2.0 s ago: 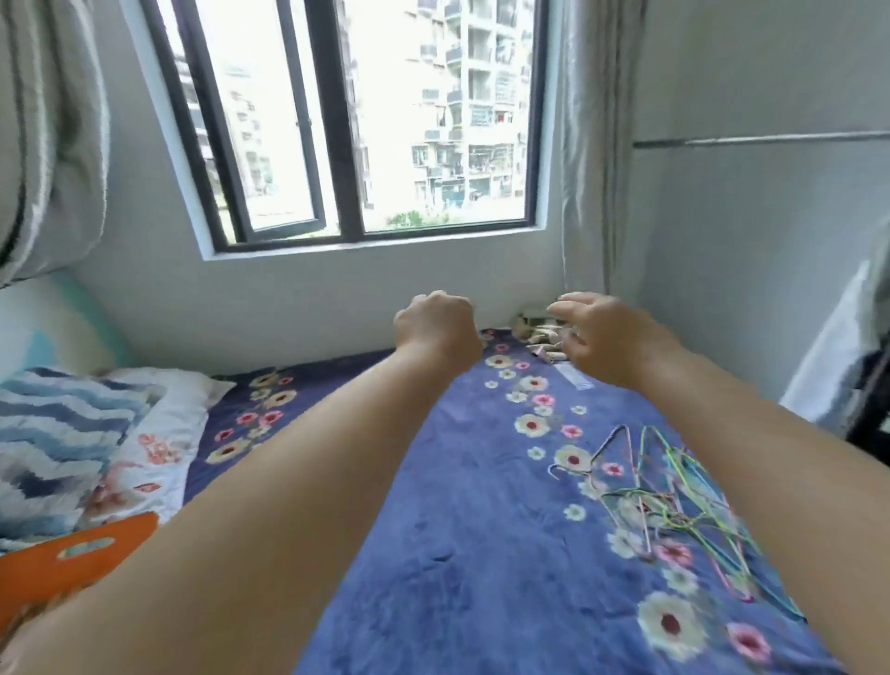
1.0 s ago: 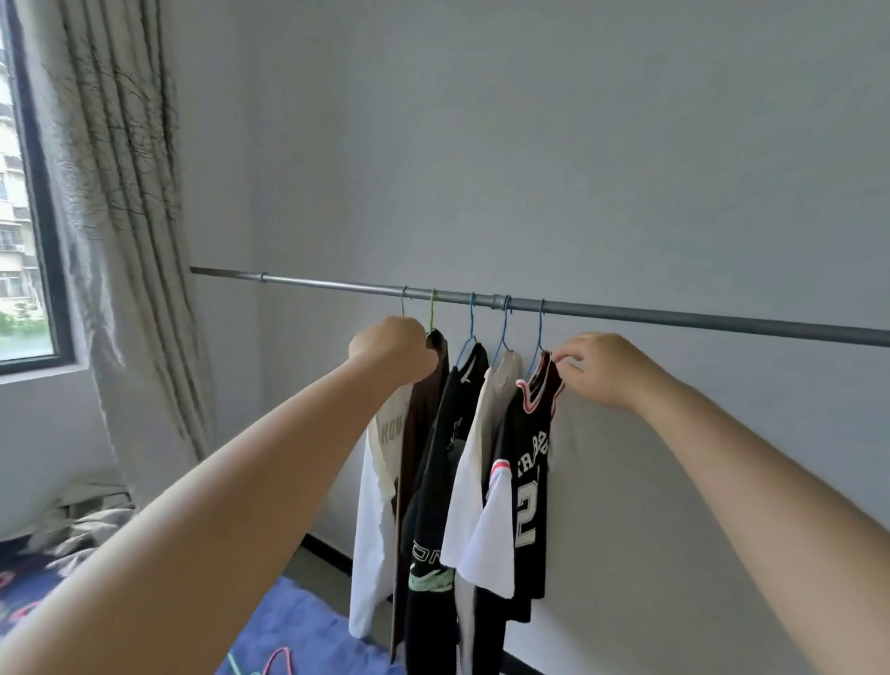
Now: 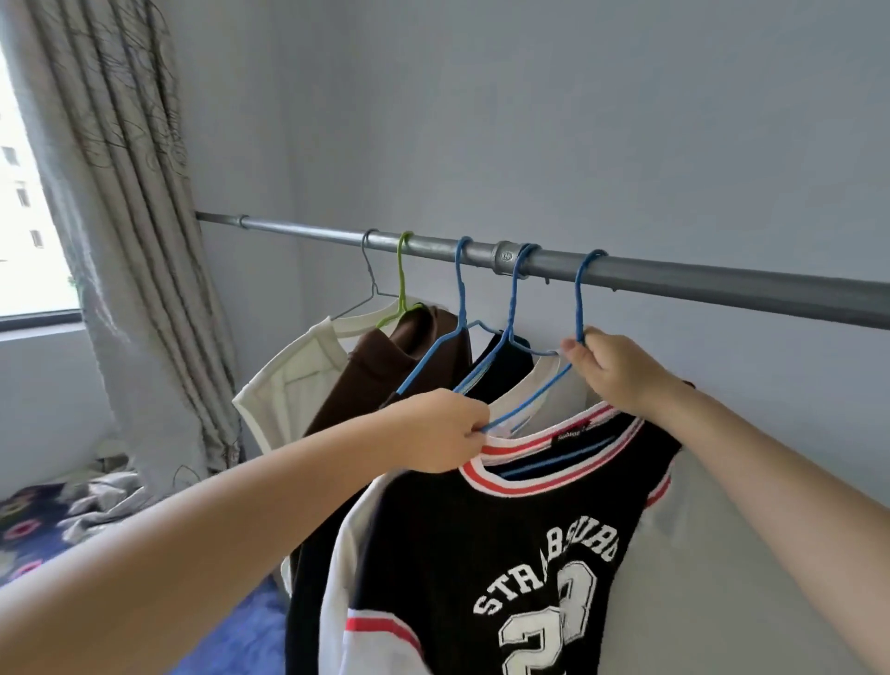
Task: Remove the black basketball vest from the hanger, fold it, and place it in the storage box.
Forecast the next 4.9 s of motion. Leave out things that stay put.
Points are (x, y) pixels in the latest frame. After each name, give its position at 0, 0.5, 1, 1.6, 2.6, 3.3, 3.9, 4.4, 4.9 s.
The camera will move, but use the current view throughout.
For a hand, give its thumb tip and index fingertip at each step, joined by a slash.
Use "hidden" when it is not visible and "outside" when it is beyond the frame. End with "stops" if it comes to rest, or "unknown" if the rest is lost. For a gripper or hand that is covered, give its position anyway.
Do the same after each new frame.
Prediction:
black number 23 basketball jersey: (521, 585) (476, 554) (225, 613) outside outside outside hidden outside outside
blue wire hanger: (573, 383) (456, 329) outside outside outside outside stops
left hand: (489, 424)/(481, 436) (358, 361)/(339, 381) outside unknown
right hand: (556, 335)/(562, 360) (445, 252)/(463, 297) outside outside outside outside unknown

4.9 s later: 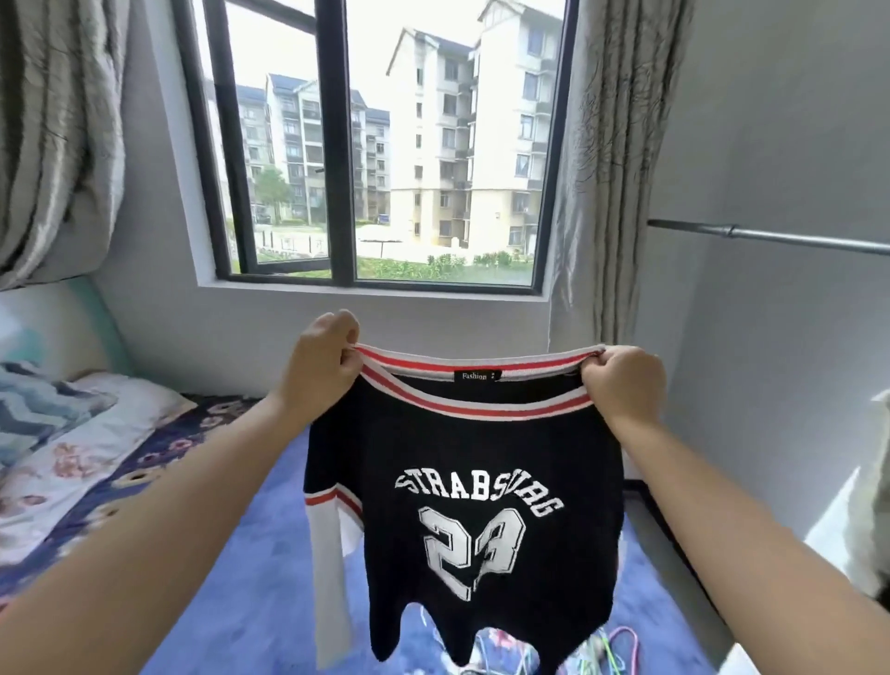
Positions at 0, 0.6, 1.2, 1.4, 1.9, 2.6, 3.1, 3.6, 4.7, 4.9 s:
black number 23 basketball jersey: (473, 529) hidden hidden hidden hidden outside (150, 599) (220, 649) (239, 618) (241, 614)
left hand: (344, 344)/(351, 339) (342, 421)/(336, 372) outside outside outside (34, 545)/(38, 542) (150, 480)/(158, 475) (243, 596)/(243, 571) (254, 595)/(256, 575) (253, 595)/(255, 575)
right hand: (599, 350)/(599, 382) (637, 415)/(676, 363) (344, 571)/(361, 568) (126, 554)/(168, 546) outside (266, 533)/(276, 545) (319, 477)/(335, 486) (323, 597)/(342, 575) (359, 512)/(370, 514) (350, 519)/(363, 510)

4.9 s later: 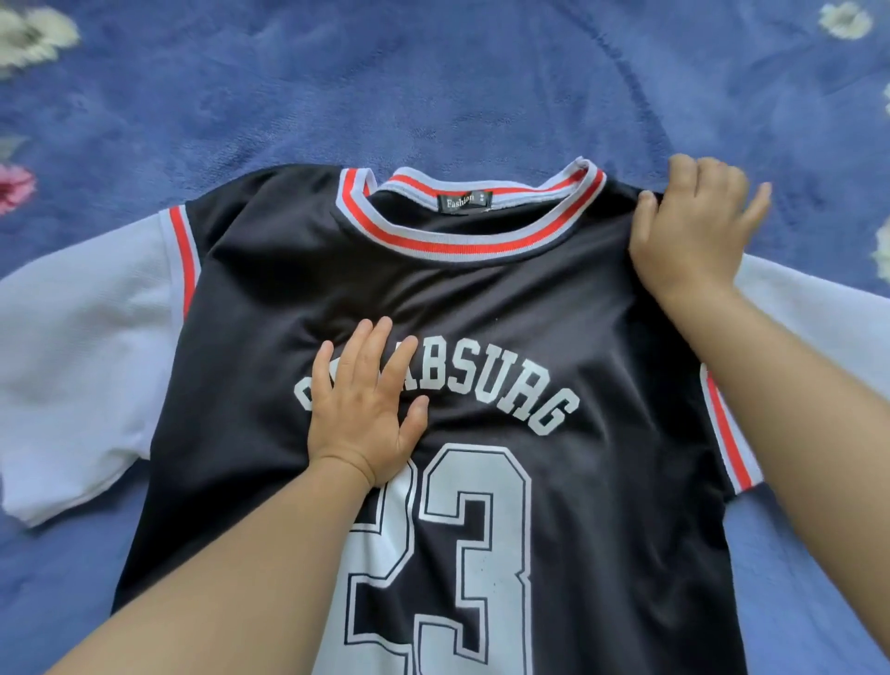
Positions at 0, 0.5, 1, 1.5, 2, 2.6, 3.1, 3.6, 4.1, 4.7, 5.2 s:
black number 23 basketball jersey: (438, 515) (426, 510) (423, 465) (430, 473) (424, 519) (441, 481) (434, 465) (442, 471) (475, 478) (453, 470) (438, 510)
left hand: (415, 389)/(398, 333) (399, 351)/(397, 317) (233, 113)/(205, 124) (285, 199)/(261, 152) (414, 311)/(395, 255) (561, 375)/(550, 315) (553, 369)/(539, 310) (549, 364)/(540, 308) (546, 366)/(518, 320) (562, 366)/(528, 304) (554, 339)/(539, 282)
right hand: (648, 196)/(679, 165) (534, 308)/(558, 277) (529, 303)/(558, 274) (526, 297)/(559, 262) (585, 267)/(581, 263) (849, 249)/(860, 256) (696, 200)/(729, 220) (793, 196)/(806, 204) outside (869, 399)/(878, 393) (657, 277)/(647, 272)

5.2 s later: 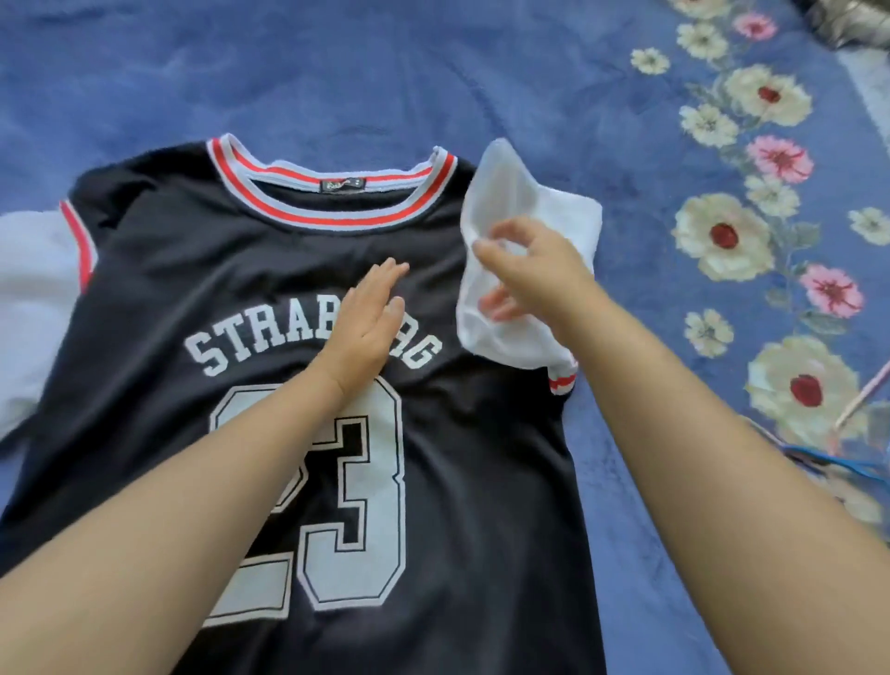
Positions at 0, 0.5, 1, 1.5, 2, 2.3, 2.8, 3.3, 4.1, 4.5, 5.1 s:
black number 23 basketball jersey: (320, 459) (343, 495) (343, 495) (343, 495) (330, 540) (318, 580) (300, 624) (268, 647) (271, 501) (279, 491) (303, 530)
left hand: (405, 296)/(405, 260) (266, 420)/(252, 375) (274, 474)/(263, 401) outside outside outside outside outside outside outside outside/(8, 328)
right hand: (476, 240)/(475, 239) (497, 417)/(505, 379) (452, 498)/(475, 411) outside outside outside outside (194, 663)/(213, 625) (120, 410)/(189, 349) (112, 408)/(183, 347) (264, 320)/(257, 328)

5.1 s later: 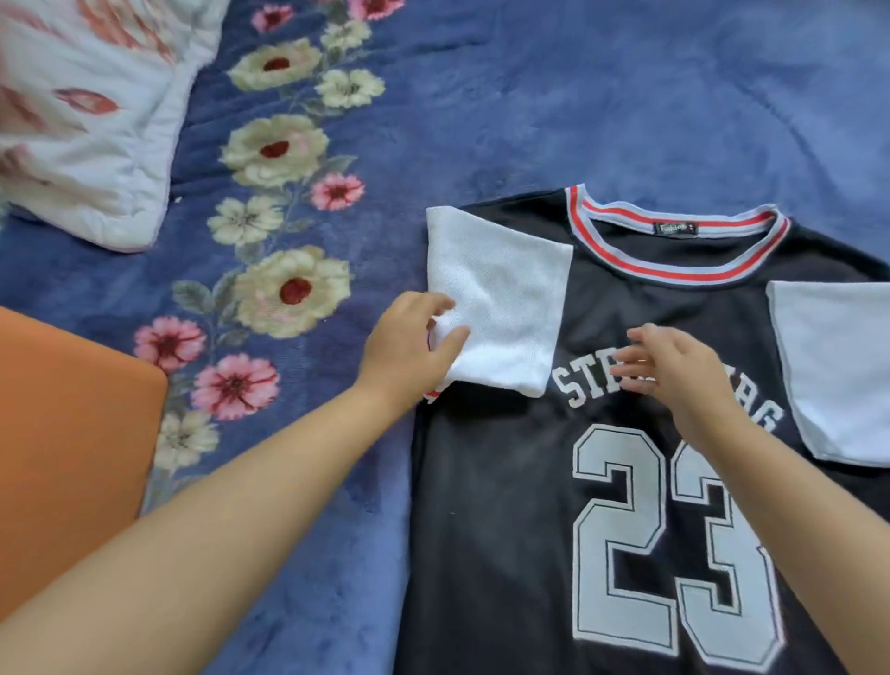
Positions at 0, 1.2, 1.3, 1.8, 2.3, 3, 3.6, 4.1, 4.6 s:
black number 23 basketball jersey: (661, 515) (657, 490) (657, 486) (656, 511) (656, 511) (656, 511) (631, 519) outside (682, 645)
left hand: (472, 323)/(454, 311) (425, 414)/(428, 365) (422, 410)/(428, 363) (419, 415)/(414, 358) (422, 411)/(411, 360) outside outside outside (440, 633)/(448, 626)
right hand: (638, 330)/(620, 335) (460, 199)/(463, 184) (454, 202)/(454, 191) (457, 276)/(474, 242) (470, 402)/(479, 348) outside outside outside outside

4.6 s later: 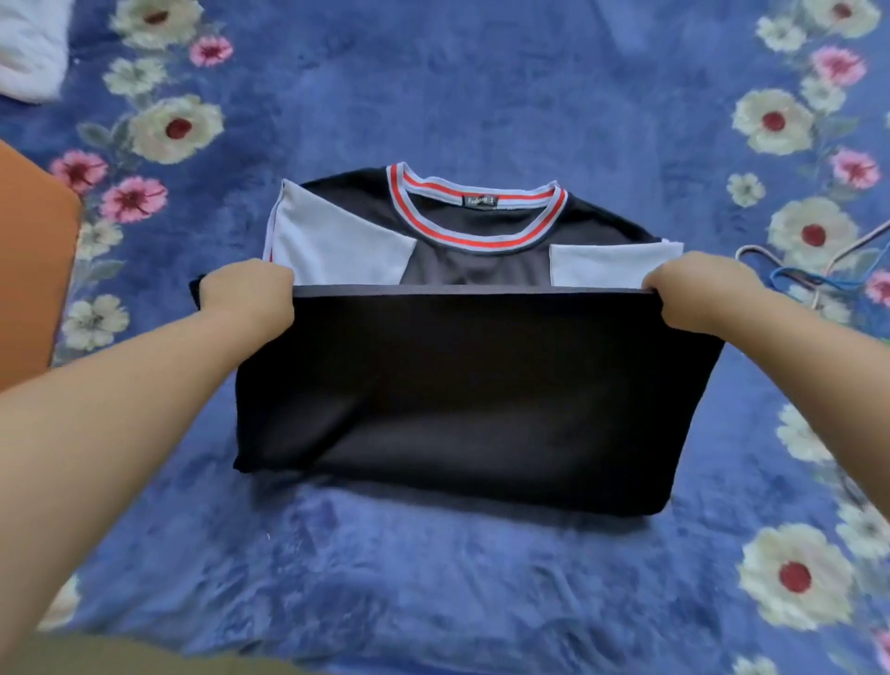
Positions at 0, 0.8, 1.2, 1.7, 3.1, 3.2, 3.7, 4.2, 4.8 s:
black number 23 basketball jersey: (466, 355) (460, 317) (461, 302) (464, 295) (464, 295) (470, 292) (489, 327) (469, 310) (408, 291)
left hand: (258, 293)/(270, 298) (297, 162)/(302, 164) (307, 154)/(304, 134) (440, 270)/(430, 245) (537, 315)/(528, 276) (566, 291)/(559, 274) (642, 229)/(650, 230) (566, 186)/(572, 184) (321, 174)/(336, 177)
right hand: (675, 294)/(645, 296) (664, 194)/(647, 201) (649, 197)/(662, 185) (574, 269)/(591, 249) (644, 426)/(655, 431) (646, 408)/(660, 421) (628, 402)/(644, 405) (608, 400)/(620, 406) (309, 363)/(322, 374)

